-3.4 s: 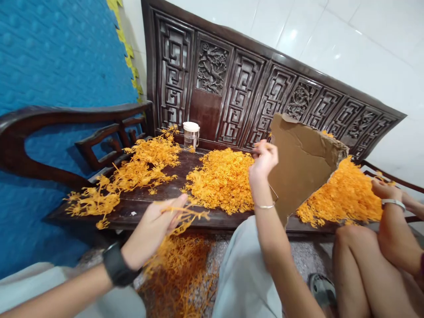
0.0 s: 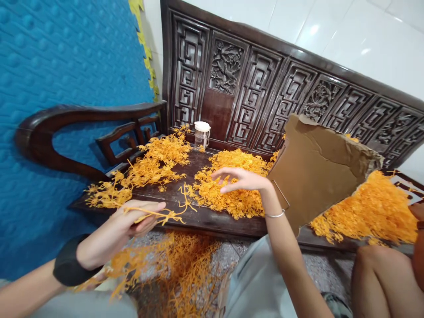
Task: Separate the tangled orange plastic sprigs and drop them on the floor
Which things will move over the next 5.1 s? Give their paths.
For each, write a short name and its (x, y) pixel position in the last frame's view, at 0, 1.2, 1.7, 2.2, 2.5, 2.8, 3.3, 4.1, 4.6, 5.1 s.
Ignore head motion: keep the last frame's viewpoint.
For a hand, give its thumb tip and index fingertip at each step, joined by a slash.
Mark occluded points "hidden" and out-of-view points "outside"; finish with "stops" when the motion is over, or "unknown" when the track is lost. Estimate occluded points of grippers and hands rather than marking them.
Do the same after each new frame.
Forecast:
tangled orange plastic sprig bunch: (151, 225) hidden hidden (153, 243) (143, 225) (151, 260) (115, 276) (190, 218) (130, 252) (127, 279)
right hand: (222, 194)/(210, 179) (257, 149)/(257, 150) (250, 151)/(250, 153) (242, 154)/(242, 155) (187, 224)/(189, 222) (166, 245)/(178, 242) (139, 257)/(136, 243) (211, 176)/(204, 173) (154, 228)/(135, 213) (145, 239)/(104, 230)

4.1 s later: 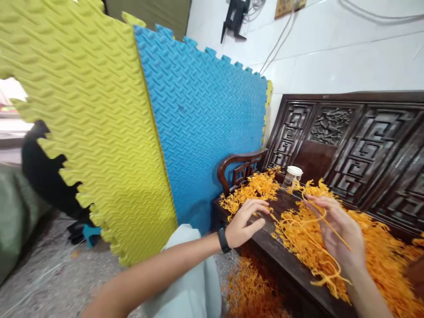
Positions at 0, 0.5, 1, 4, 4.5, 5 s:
tangled orange plastic sprig bunch: (308, 231) (276, 230) (269, 245) hidden hidden (276, 219)
left hand: (266, 220)/(273, 220) (265, 241)/(284, 216) (278, 216)/(291, 211) unknown
right hand: (325, 211)/(319, 207) (281, 226)/(277, 213) (274, 231)/(264, 214) (277, 248)/(262, 234) (231, 293)/(230, 251) (322, 213)/(315, 206)

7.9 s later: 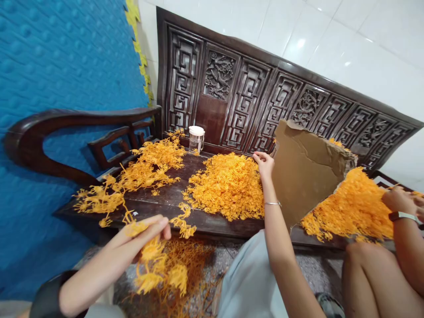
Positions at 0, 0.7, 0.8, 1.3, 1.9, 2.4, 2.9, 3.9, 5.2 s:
tangled orange plastic sprig bunch: (154, 252) (151, 255) (149, 256) (143, 283) (155, 263) (156, 263) (157, 263) (144, 265) (162, 263)
small orange plastic sprig tip: hidden hidden hidden (262, 148) (250, 149) hidden hidden hidden hidden
left hand: (170, 221)/(168, 241) (167, 216)/(172, 233) (165, 217)/(167, 239) (167, 234)/(155, 261) (173, 234)/(162, 258) unknown
right hand: (255, 154)/(255, 154) (187, 214)/(185, 207) (192, 203)/(196, 200) (265, 149)/(265, 150) (253, 147)/(253, 147) (248, 151)/(247, 151) (248, 153)/(247, 150) (185, 204)/(186, 209) (262, 153)/(262, 151)

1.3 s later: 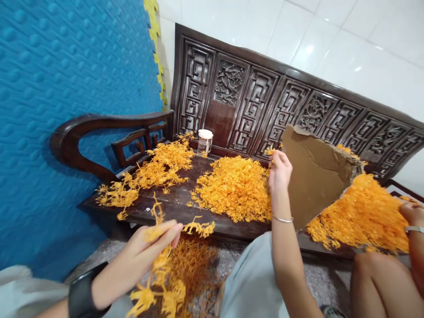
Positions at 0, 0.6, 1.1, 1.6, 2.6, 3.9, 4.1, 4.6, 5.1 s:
tangled orange plastic sprig bunch: (162, 265) (171, 250) (171, 250) (172, 250) (163, 249) (176, 251) stops
small orange plastic sprig tip: (269, 151) (257, 152) hidden hidden hidden hidden hidden hidden hidden
right hand: (272, 153)/(271, 154) (259, 151)/(260, 150) (255, 154)/(254, 154) (254, 156)/(254, 153) (199, 199)/(199, 204) (268, 156)/(268, 154) (266, 155)/(266, 156) (263, 157)/(262, 157) (261, 159)/(261, 159)

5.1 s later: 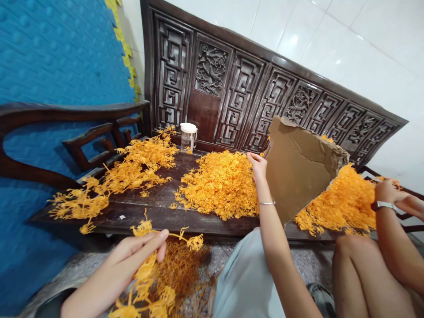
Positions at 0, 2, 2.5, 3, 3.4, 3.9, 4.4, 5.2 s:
tangled orange plastic sprig bunch: (147, 274) hidden hidden (153, 282) (158, 251) (135, 253) (106, 297) (107, 283)
right hand: (248, 154)/(248, 154) (236, 148)/(236, 148) (234, 150)/(234, 151) (240, 151)/(240, 150) (200, 191)/(198, 187) (173, 224)/(175, 221) (179, 208)/(187, 206) (184, 212)/(179, 202)

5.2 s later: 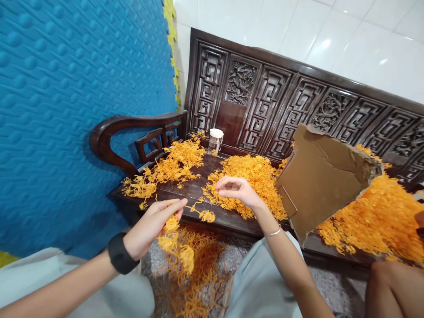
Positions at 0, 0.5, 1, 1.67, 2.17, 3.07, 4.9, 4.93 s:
tangled orange plastic sprig bunch: (172, 234) (173, 229) (180, 232) (183, 239) (185, 245) (182, 226) stops
right hand: (220, 198)/(216, 190) (214, 218)/(212, 211) (219, 186)/(217, 185) (279, 152)/(282, 149) (270, 153)/(270, 153) (214, 208)/(206, 193) (264, 149)/(264, 148) (264, 149)/(263, 148)

